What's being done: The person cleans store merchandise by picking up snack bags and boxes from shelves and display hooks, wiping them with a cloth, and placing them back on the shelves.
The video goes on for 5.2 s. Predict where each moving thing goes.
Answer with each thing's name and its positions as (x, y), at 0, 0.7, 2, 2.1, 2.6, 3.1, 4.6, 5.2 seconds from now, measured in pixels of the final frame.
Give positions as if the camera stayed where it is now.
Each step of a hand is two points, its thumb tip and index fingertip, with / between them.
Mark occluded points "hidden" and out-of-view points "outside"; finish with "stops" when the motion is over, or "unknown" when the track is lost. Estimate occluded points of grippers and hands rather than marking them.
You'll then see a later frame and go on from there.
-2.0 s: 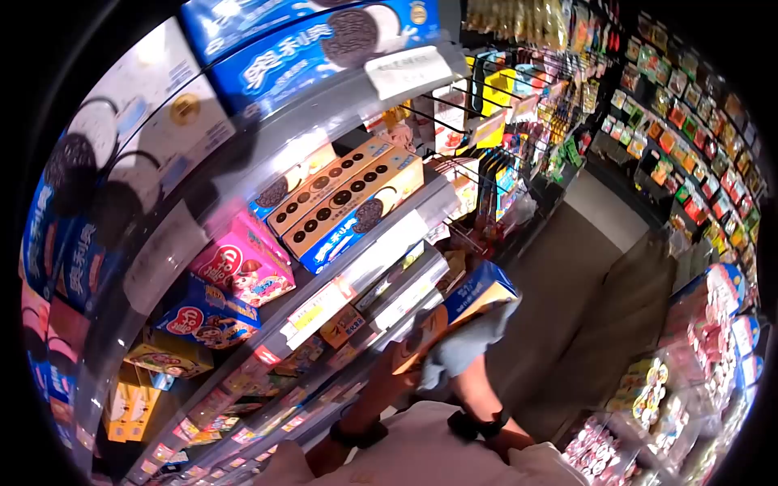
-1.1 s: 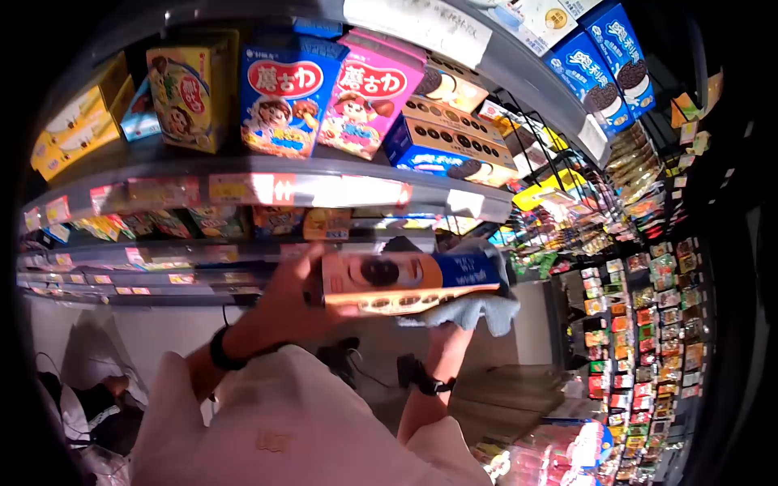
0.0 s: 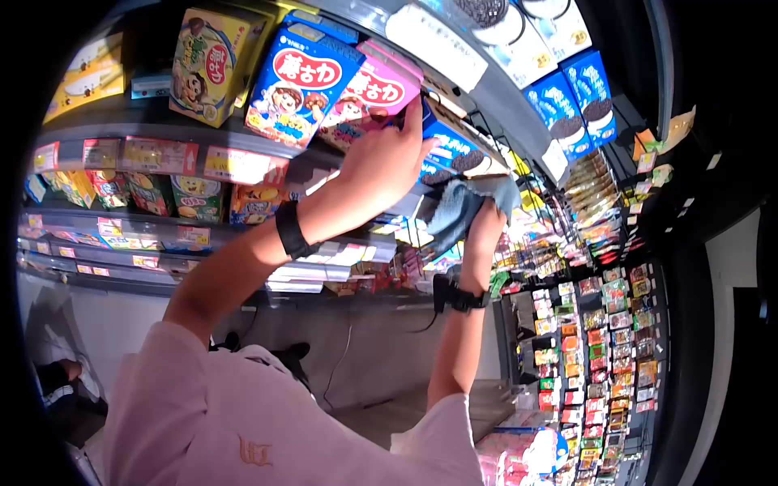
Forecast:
blue-gray cleaning cloth: (468, 204) (459, 254) (391, 314) (400, 318) (353, 339) (355, 307) (328, 286) (311, 304)
blue chocolate mushroom biscuit box: (298, 85) (298, 85) (313, 138) (311, 195) (319, 326) (335, 272) (279, 296) (285, 276)
left hand: (432, 145)/(411, 98) (410, 170)/(420, 111) (282, 145)/(326, 100) (271, 202)/(313, 172) (341, 311)/(338, 277) (326, 324)/(316, 250) (272, 310)/(277, 278) (277, 271)/(281, 247)
right hand: (491, 195)/(484, 189) (483, 252)/(483, 245) (423, 312)/(408, 283) (433, 308)/(420, 280) (342, 334)/(341, 304) (334, 309)/(334, 281) (299, 298)/(294, 285) (275, 319)/(270, 308)

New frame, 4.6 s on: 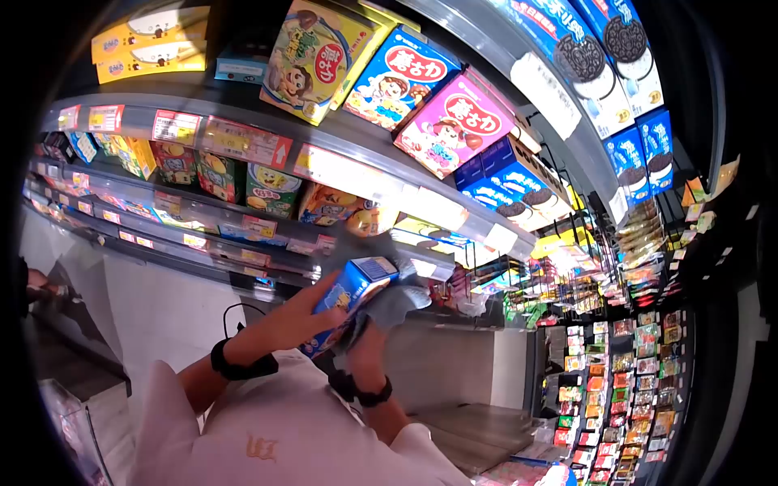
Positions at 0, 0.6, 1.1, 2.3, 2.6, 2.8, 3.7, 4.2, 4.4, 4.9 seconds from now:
blue-gray cleaning cloth: (395, 298) (376, 313) (359, 309) (388, 381) (361, 396) (388, 396) (351, 421) (350, 412) (337, 401) (254, 354)
blue chocolate mushroom biscuit box: (348, 301) (349, 282) (354, 261) (314, 365) (334, 319) (423, 174) (414, 117) (394, 95) stops
left hand: (348, 315)/(349, 283) (350, 277)/(354, 253) (359, 293)/(363, 262) (330, 394)/(325, 364) (372, 360)/(360, 319) (447, 252)/(461, 195) (414, 112)/(467, 78) (382, 135)/(434, 106) (339, 413)/(349, 390) (274, 414)/(265, 410)
right hand: (366, 305)/(360, 291) (339, 322)/(334, 310) (312, 345)/(314, 328) (353, 394)/(352, 385) (347, 404)/(351, 392) (381, 410)/(385, 400) (348, 430)/(351, 415) (348, 427)/(351, 414) (341, 420)/(342, 409) (271, 383)/(261, 379)

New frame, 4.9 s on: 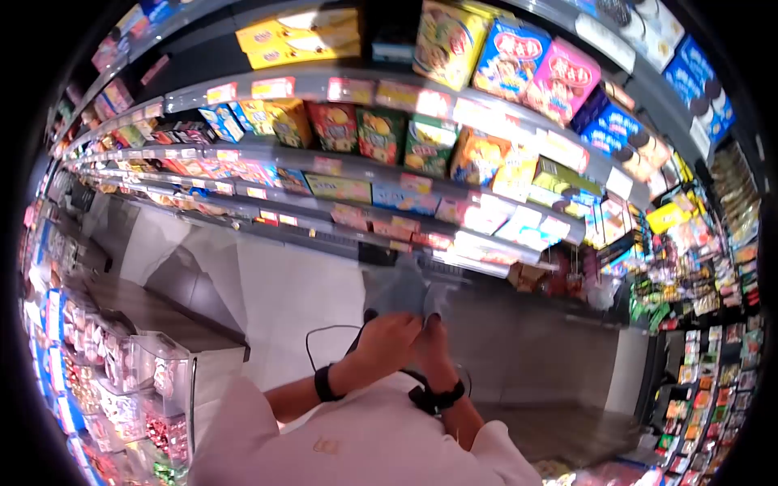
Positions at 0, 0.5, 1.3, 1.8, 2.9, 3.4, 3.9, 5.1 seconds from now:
blue-gray cleaning cloth: (404, 292) (323, 265) (161, 216) (144, 166) (168, 204) (152, 192) (148, 207) (137, 221)
black Franzzi cookie box: (170, 131) (170, 131) (170, 131) (170, 131) (172, 132) (131, 175) (159, 176) (143, 204)
left hand: (419, 336)/(410, 332) (313, 287)/(304, 293) (159, 229)/(156, 226) (136, 178)/(137, 169) (159, 136)/(163, 124) (120, 174)/(130, 164) (141, 176)/(150, 183) (123, 213)/(138, 213)
right hand: (416, 319)/(406, 318) (329, 273)/(319, 272) (166, 230)/(165, 226) (140, 172)/(140, 165) (170, 190)/(182, 185) (148, 186)/(155, 170) (138, 203)/(145, 194) (122, 235)/(126, 221)

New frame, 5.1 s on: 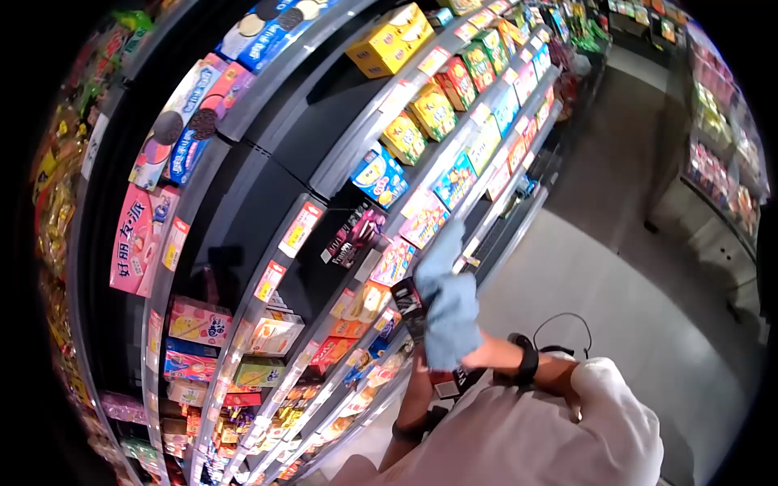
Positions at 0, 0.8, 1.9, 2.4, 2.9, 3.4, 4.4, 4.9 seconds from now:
blue-gray cleaning cloth: (447, 304) (424, 330) (421, 313) (384, 297) (362, 303) (355, 301) (356, 346) (376, 331)
black Franzzi cookie box: (413, 310) (382, 324) (402, 312) (376, 316) (363, 318) (329, 288) (314, 308) (319, 282)
left hand: (410, 341)/(423, 323) (401, 347)/(386, 329) (408, 340)/(386, 319) (358, 353)/(362, 338) (332, 342)/(353, 330) (333, 323)/(308, 303) (289, 311)/(293, 307) (299, 286)/(299, 280)
right hand: (440, 363)/(429, 335) (423, 369)/(406, 355) (396, 325)/(386, 307) (363, 312)/(358, 296) (350, 318)/(348, 304) (344, 313)/(344, 301) (352, 356)/(345, 348) (375, 344)/(365, 335)

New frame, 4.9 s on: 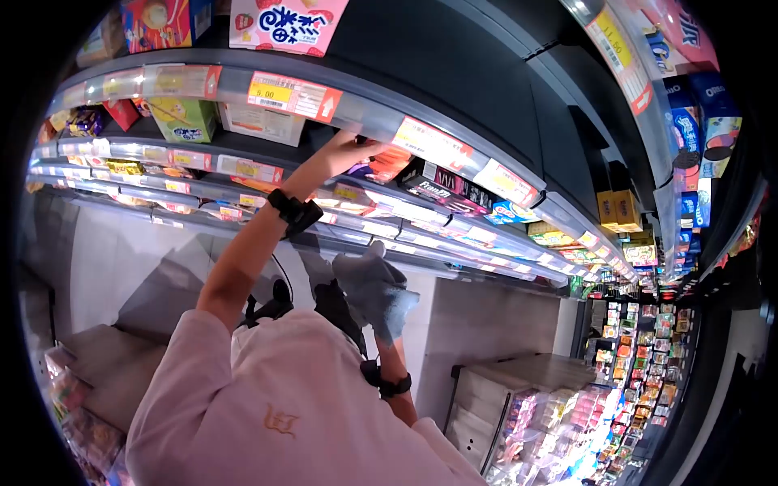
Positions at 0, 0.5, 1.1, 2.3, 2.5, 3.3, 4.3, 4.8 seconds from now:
blue-gray cleaning cloth: (377, 289) (376, 272) (280, 240) (57, 202) (42, 205) hidden hidden hidden
left hand: (383, 147)/(383, 136) (352, 174)/(348, 142) (289, 278)/(279, 274) (37, 205)/(37, 206) unknown
right hand: (357, 292)/(360, 273) (373, 303)/(369, 282) (295, 261)/(277, 249) (71, 192)/(73, 186) (57, 180)/(59, 177) unknown

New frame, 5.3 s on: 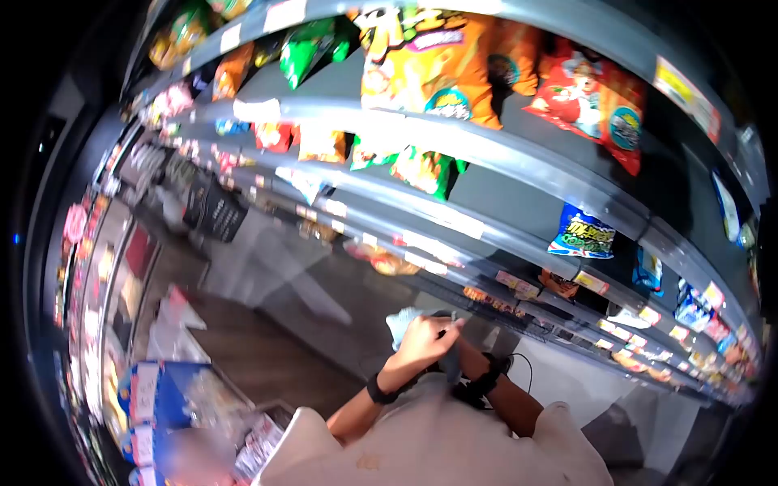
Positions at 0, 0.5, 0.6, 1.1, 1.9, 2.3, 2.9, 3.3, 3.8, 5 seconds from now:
blue-gray cleaning cloth: (413, 326) (435, 314) (452, 321) (562, 351) (645, 429) (644, 447) (646, 443) (652, 426) (595, 400) (511, 367)
blue snack bag: (727, 209) (727, 209) (727, 209) (727, 209) (727, 209) (730, 217) (754, 260) (676, 392) (567, 385) (492, 329)
left hand: (459, 322)/(445, 334) (489, 349)/(467, 353) (504, 356)/(482, 360) (577, 391)/(576, 385) (740, 279)/(735, 264) (733, 248)/(733, 235) (757, 292)/(759, 286) (719, 371)/(710, 382) (575, 352)/(567, 353) (489, 364)/(490, 338)
right hand: (441, 342)/(433, 330) (450, 353)/(448, 334) (464, 357)/(462, 340) (558, 374)/(559, 363) (648, 412)/(654, 413) (651, 433)/(657, 426) (650, 428)/(656, 425) (650, 411)/(656, 406) (579, 391)/(588, 377) (487, 351)/(493, 338)

